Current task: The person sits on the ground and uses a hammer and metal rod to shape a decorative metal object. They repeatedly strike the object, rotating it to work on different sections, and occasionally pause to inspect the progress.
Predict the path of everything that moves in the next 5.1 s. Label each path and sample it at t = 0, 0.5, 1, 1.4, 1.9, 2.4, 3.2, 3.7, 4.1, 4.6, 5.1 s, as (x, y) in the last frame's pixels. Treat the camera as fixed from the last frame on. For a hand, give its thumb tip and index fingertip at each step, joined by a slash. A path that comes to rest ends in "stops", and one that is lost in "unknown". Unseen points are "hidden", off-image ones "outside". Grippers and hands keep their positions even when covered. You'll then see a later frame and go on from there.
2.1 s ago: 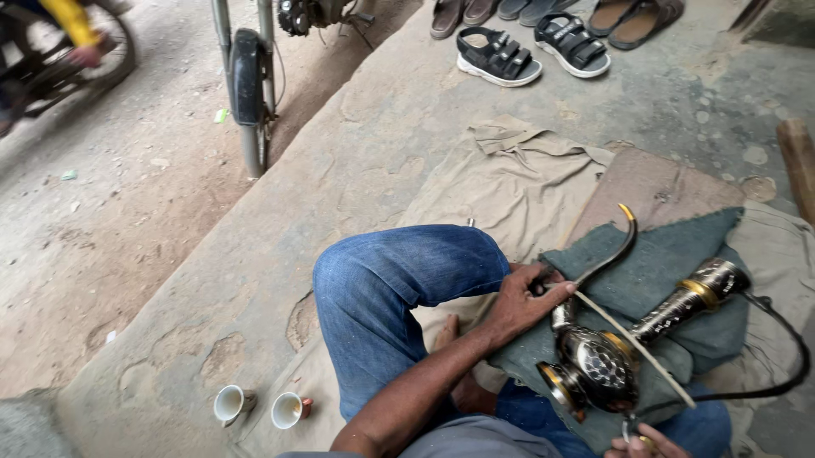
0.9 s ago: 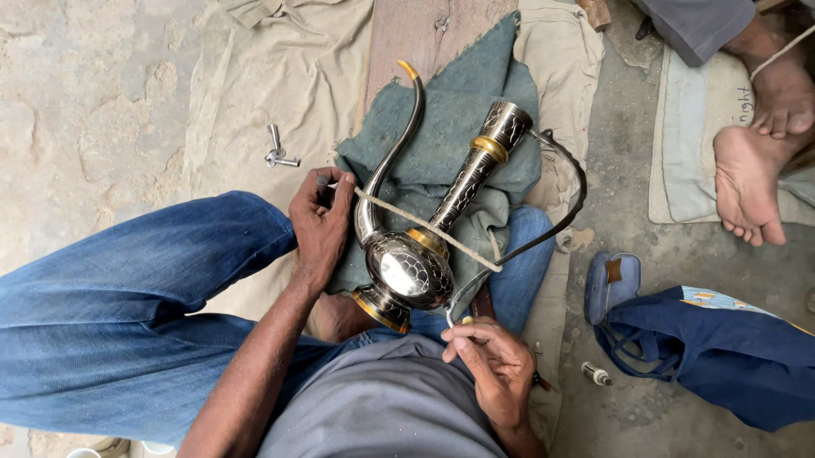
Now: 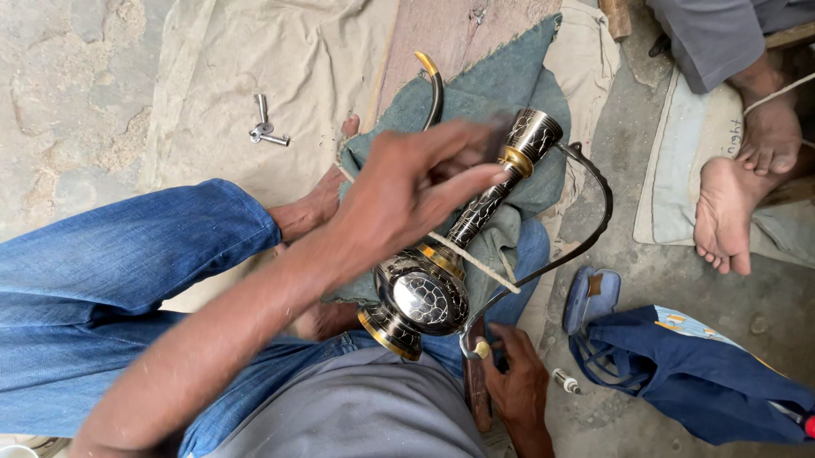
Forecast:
dark metal chisel rod: (489, 137) (562, 159) (567, 165) (568, 163) (534, 64) outside outside outside outside outside outside
wooden mallet stick: (479, 379) (530, 313) (665, 272) (705, 231) (688, 284) (693, 117) outside outside outside outside outside
left hand: (492, 175)/(481, 160) (517, 176)/(578, 138) (533, 172)/(589, 138) (537, 170)/(590, 137) (509, 118)/(536, 62) (415, 13)/outside outside outside outside outside (427, 7)/outside
right hand: (479, 343)/(496, 321) (534, 322)/(524, 312) (580, 297)/(613, 277) (633, 264)/(655, 235) (636, 273)/(672, 254) (606, 194)/(646, 123) outside outside outside outside outside

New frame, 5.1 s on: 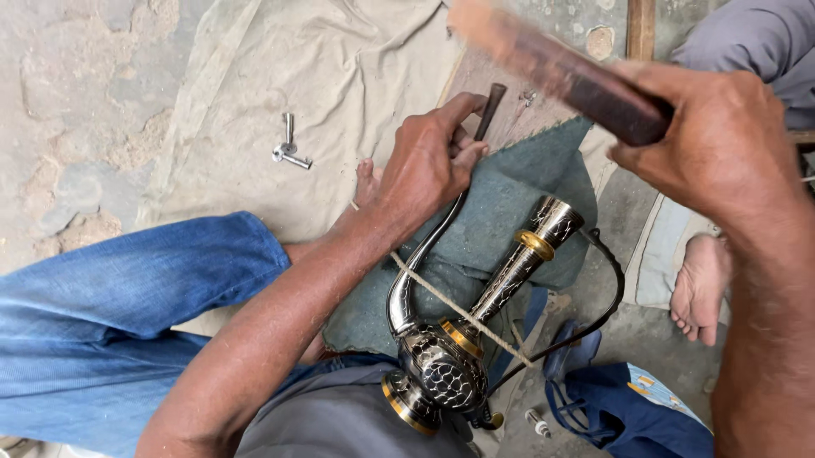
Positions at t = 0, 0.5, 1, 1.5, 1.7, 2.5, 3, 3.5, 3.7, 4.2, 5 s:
dark metal chisel rod: (488, 114) (491, 126) (494, 137) (489, 143) (488, 142) (490, 155) (491, 164) (486, 177) (492, 183) (476, 180) (456, 184)
wooden mallet stick: (567, 74) (638, 80) (588, 130) (653, 113) (594, 121) (585, 152) (660, 155) (587, 196) (591, 199) (605, 180) (586, 201)
left hand: (490, 145)/(490, 96) (492, 153)/(498, 109) (488, 165)/(496, 121) (485, 173)/(491, 133) (485, 174)/(490, 132) (481, 185)/(490, 143) (487, 187)/(499, 148) (471, 199)/(489, 160) (480, 202)/(497, 162) (466, 207)/(478, 167) (448, 216)/(455, 173)
right hand: (615, 150)/(615, 70) (615, 170)/(619, 86) (622, 190)/(630, 118) (615, 179)/(633, 112) (617, 196)/(632, 125) (610, 219)/(618, 152) (612, 228)/(635, 181) (597, 254)/(613, 206) (606, 261)/(631, 226) (604, 259)/(627, 221) (595, 266)/(614, 227)

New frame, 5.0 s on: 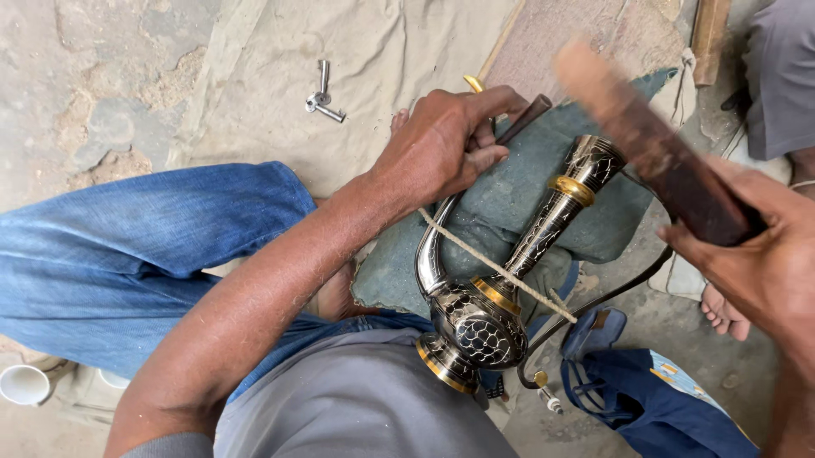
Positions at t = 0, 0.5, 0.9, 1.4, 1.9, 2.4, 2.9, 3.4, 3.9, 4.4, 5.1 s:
dark metal chisel rod: (521, 122) (514, 118) (516, 117) (505, 120) (494, 123) (494, 133) (482, 132) (479, 136) (476, 147) (468, 152) (420, 130)
wooden mallet stick: (662, 150) (754, 114) (732, 115) (647, 154) (660, 118) (739, 136) (621, 156) (638, 133) (648, 142) (657, 152) (752, 273)
left hand: (507, 158)/(522, 109) (503, 154)/(524, 100) (513, 150)/(535, 96) (491, 158)/(510, 103) (486, 163)/(499, 111) (483, 167)/(500, 111) (478, 170)/(487, 113) (473, 178)/(488, 116) (465, 184)/(478, 129) (459, 188)/(468, 138) (428, 166)/(430, 117)
right hand: (663, 221)/(691, 179) (675, 224)/(696, 168) (667, 216)/(699, 194) (664, 219)/(678, 179) (663, 203)/(688, 169) (664, 215)/(697, 189) (658, 225)/(670, 184) (642, 237)/(663, 214) (630, 236)/(641, 194) (660, 234)/(692, 272) (683, 294)/(712, 260)

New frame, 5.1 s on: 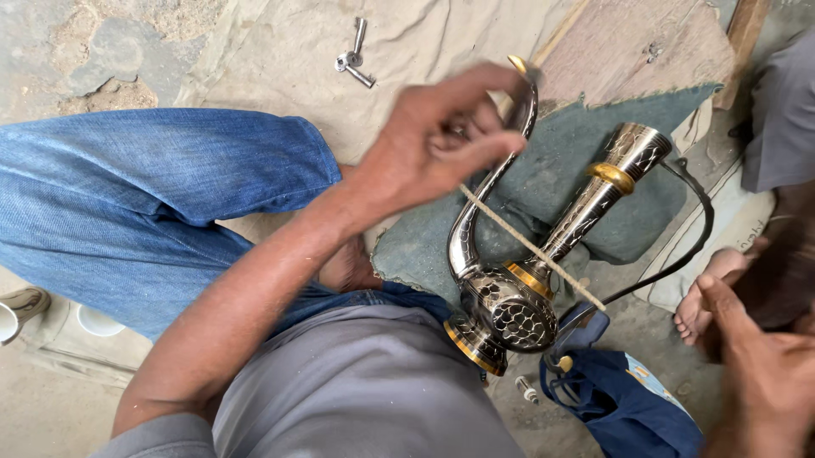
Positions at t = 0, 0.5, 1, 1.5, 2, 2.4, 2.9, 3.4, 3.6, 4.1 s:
engraved black and gold metal ewer: (528, 281) (523, 295) (564, 301) (588, 283) (588, 283) (597, 287) (552, 385) (445, 360) (463, 399) (459, 409)
dark metal chisel rod: (509, 108) (465, 205) (549, 222) (467, 348) (480, 317) (490, 296) hidden hidden hidden (327, 351)
beige rope: (530, 247) (530, 268) (575, 274) (514, 353) (492, 310) (523, 295) stops
left hand: (509, 145)/(524, 96) (476, 249)/(474, 206) (564, 234)/(552, 207) (497, 342)/(503, 333) (441, 260)/(465, 222) (541, 324)/(519, 229) (474, 428)/(515, 353) (386, 404)/(423, 338) (389, 399)/(434, 343) (370, 334)/(386, 306)
right hand: (704, 298)/(732, 271) (576, 368)/(570, 355) (565, 328)/(568, 312) (507, 357)/(520, 350) (597, 359)/(623, 351) (623, 312)/(619, 294) (571, 410)/(578, 399) (497, 400)/(502, 372) (537, 350)/(549, 335) (540, 259)/(535, 244)

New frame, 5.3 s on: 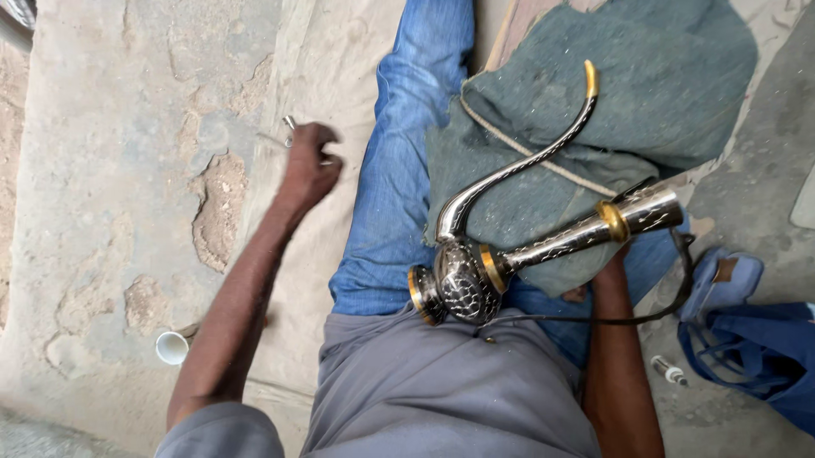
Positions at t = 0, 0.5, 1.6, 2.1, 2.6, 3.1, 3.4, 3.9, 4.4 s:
dark metal chisel rod: hidden (507, 131) (547, 177) (532, 161) (525, 164) (517, 166) (499, 167) (510, 167) (504, 173)
wooden mallet stick: hidden (650, 319) (651, 249) (624, 228) (598, 243) (672, 223) (584, 238) (614, 227) (595, 234)
left hand: (337, 143)/(343, 121) (509, 162)/(518, 135) (523, 190)/(559, 164) (513, 184)/(540, 145) (504, 188)/(530, 150) (494, 188)/(520, 153) (492, 188)/(509, 150) (486, 193)/(507, 159) (484, 195)/(503, 159)
right hand: (616, 188)/(618, 173) (644, 300)/(654, 285) (610, 314)/(687, 248) (608, 302)/(664, 225) (606, 301)/(658, 227) (602, 290)/(669, 221) (593, 301)/(629, 221) (588, 297)/(635, 225) (600, 298)/(631, 225)

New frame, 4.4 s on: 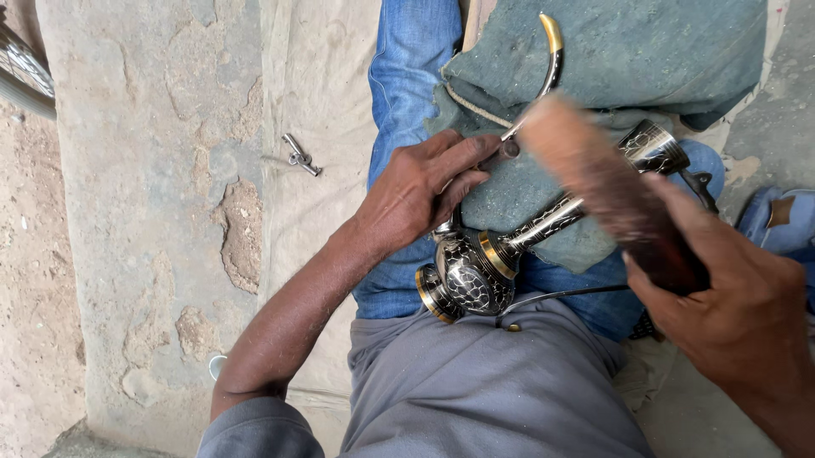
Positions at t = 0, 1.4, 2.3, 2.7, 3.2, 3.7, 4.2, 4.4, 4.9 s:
dark metal chisel rod: (504, 150) (479, 157) (468, 168) (463, 167) (464, 161) (461, 168) (460, 162) (455, 167) (454, 176)
wooden mallet stick: (618, 197) (619, 178) (589, 187) (587, 177) (619, 116) (603, 165) (616, 117) (616, 114) (604, 170)
left hand: (488, 177)/(501, 136) (475, 187)/(476, 145) (470, 189)/(468, 147) (468, 186)/(463, 147) (466, 191)/(457, 151) (467, 192)/(458, 152) (465, 195)/(453, 153) (463, 196)/(449, 158) (464, 199)/(449, 160)
right hand: (634, 265)/(656, 181) (636, 249)/(650, 162) (637, 235)/(631, 150) (643, 221)/(631, 134) (649, 203)/(640, 119) (670, 210)/(645, 125) (652, 199)/(636, 118) (663, 198)/(644, 124) (662, 198)/(637, 134)

